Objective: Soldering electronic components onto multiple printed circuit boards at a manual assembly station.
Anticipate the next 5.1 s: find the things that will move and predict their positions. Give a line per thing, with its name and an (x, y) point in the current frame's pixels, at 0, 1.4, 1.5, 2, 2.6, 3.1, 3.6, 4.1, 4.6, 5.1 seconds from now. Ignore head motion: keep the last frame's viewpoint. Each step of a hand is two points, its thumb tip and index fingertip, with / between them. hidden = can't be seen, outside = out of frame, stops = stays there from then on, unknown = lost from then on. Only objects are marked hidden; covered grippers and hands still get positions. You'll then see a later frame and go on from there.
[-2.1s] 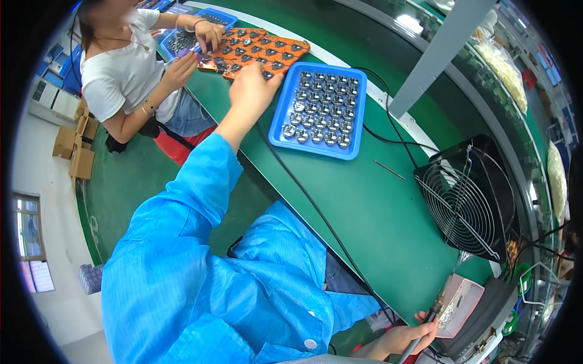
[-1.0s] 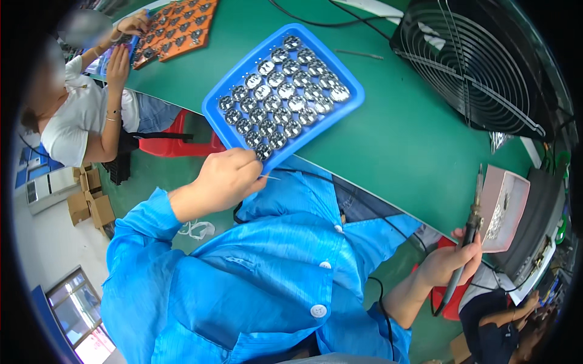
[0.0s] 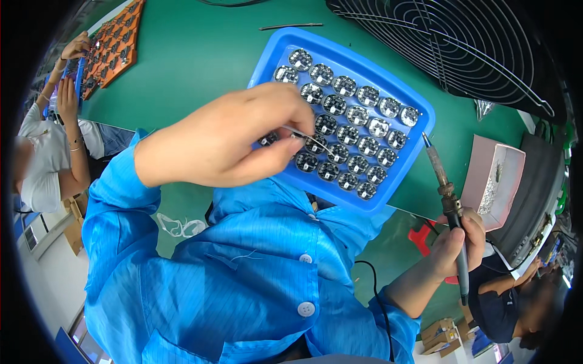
blue plastic tray of round circuit boards: (343, 120) (343, 120) (343, 120) (343, 120) (333, 121) (338, 125) (402, 178) (539, 270) (533, 270) (530, 264)
soldering iron: (453, 214) (472, 210) (479, 210) (511, 200) (515, 174) (506, 169) stops
solder wire in black sleeve: (301, 135) (253, 61) (201, 56) (223, 113) (225, 167) (244, 100) (301, 107) (305, 106) stops
left hand: (288, 145)/(301, 131) (241, 73)/(245, 62) (199, 66)/(202, 58) (237, 108)/(235, 107) (246, 105)/(245, 114) (253, 100)/(250, 109) (297, 119)/(298, 120) (293, 106)/(295, 116) stops
right hand: (456, 232)/(465, 215) (475, 241)/(482, 220) (484, 245)/(488, 218) (511, 227)/(507, 202) (515, 198)/(512, 175) (477, 190)/(463, 163) (472, 235)/(463, 209) (516, 314)/(527, 297) (521, 289)/(527, 280) (519, 283)/(525, 275)

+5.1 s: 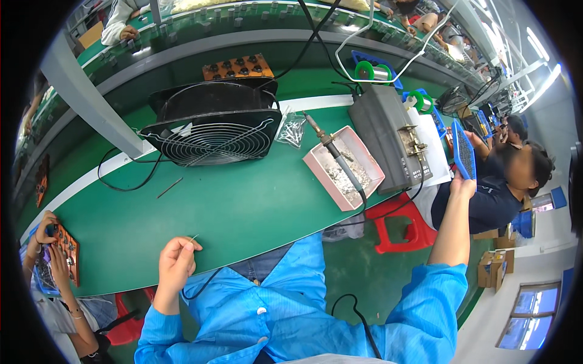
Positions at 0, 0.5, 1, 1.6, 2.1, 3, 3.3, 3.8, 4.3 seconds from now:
blue plastic tray of round circuit boards: (464, 152) (474, 145) (486, 127) stops
solder wire in black sleeve: (192, 238) (198, 240) (241, 265) (245, 244) (234, 246) (225, 241) (223, 240) (226, 244) (217, 269)
orange jig holding twelve circuit boards: (238, 70) (238, 70) (238, 70) (238, 70) (189, 76) (211, 69) (178, 35) (139, 100) (151, 253)
left hand: (187, 243)/(192, 249) (196, 244)/(202, 248) (240, 277)/(243, 265) (169, 106)/(173, 106) (187, 90)/(191, 93) (164, 71)/(171, 74) (124, 45)/(128, 45) (57, 150)/(67, 127) (94, 253)/(106, 233)
right hand: (471, 172)/(469, 162) (487, 167)/(478, 157) (275, 266)/(269, 254) (259, 240)/(261, 243) (248, 244)/(252, 245) (239, 242)/(252, 247) (237, 242)/(250, 246) (239, 248)/(244, 247) (245, 288)/(244, 282)

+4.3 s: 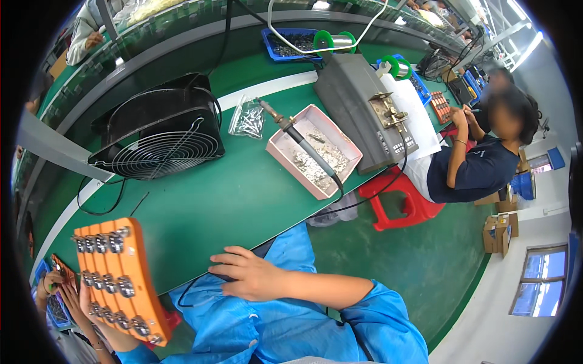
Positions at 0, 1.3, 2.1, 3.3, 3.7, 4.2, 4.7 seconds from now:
solder wire in black sleeve: (199, 278) (248, 283) (250, 283) (250, 280) stops
orange jig holding twelve circuit boards: (118, 278) (197, 225) stops
left hand: (87, 280)/(93, 259) (165, 251)/(159, 230) (163, 251)/(157, 228) (163, 254)/(159, 227) stops
right hand: (229, 294)/(228, 287) (253, 273)/(248, 268) (253, 276)/(248, 268) (249, 272)/(244, 261) (249, 272)/(247, 261) (248, 272)/(244, 261) (248, 274)/(249, 263)

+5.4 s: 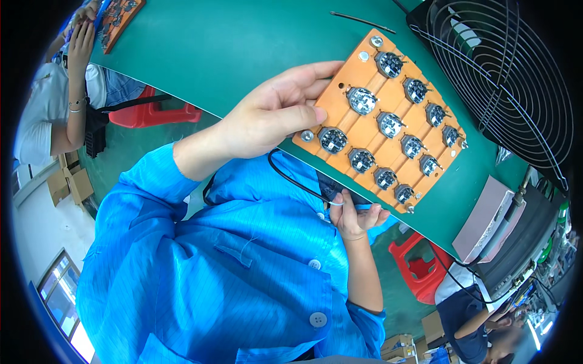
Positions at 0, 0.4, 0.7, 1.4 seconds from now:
solder wire in black sleeve: (332, 203) (327, 200) (317, 189) (354, 187)
orange jig holding twelve circuit boards: (390, 122) (388, 125) (337, 93) (210, 13)
left hand: (328, 110)/(348, 66) (324, 101)/(338, 70) (261, 61)/(280, 41) (171, 48)/(176, 32)
right hand: (335, 196)/(345, 185) (333, 195)/(340, 188) (330, 191)/(335, 188) (367, 207)/(369, 208)

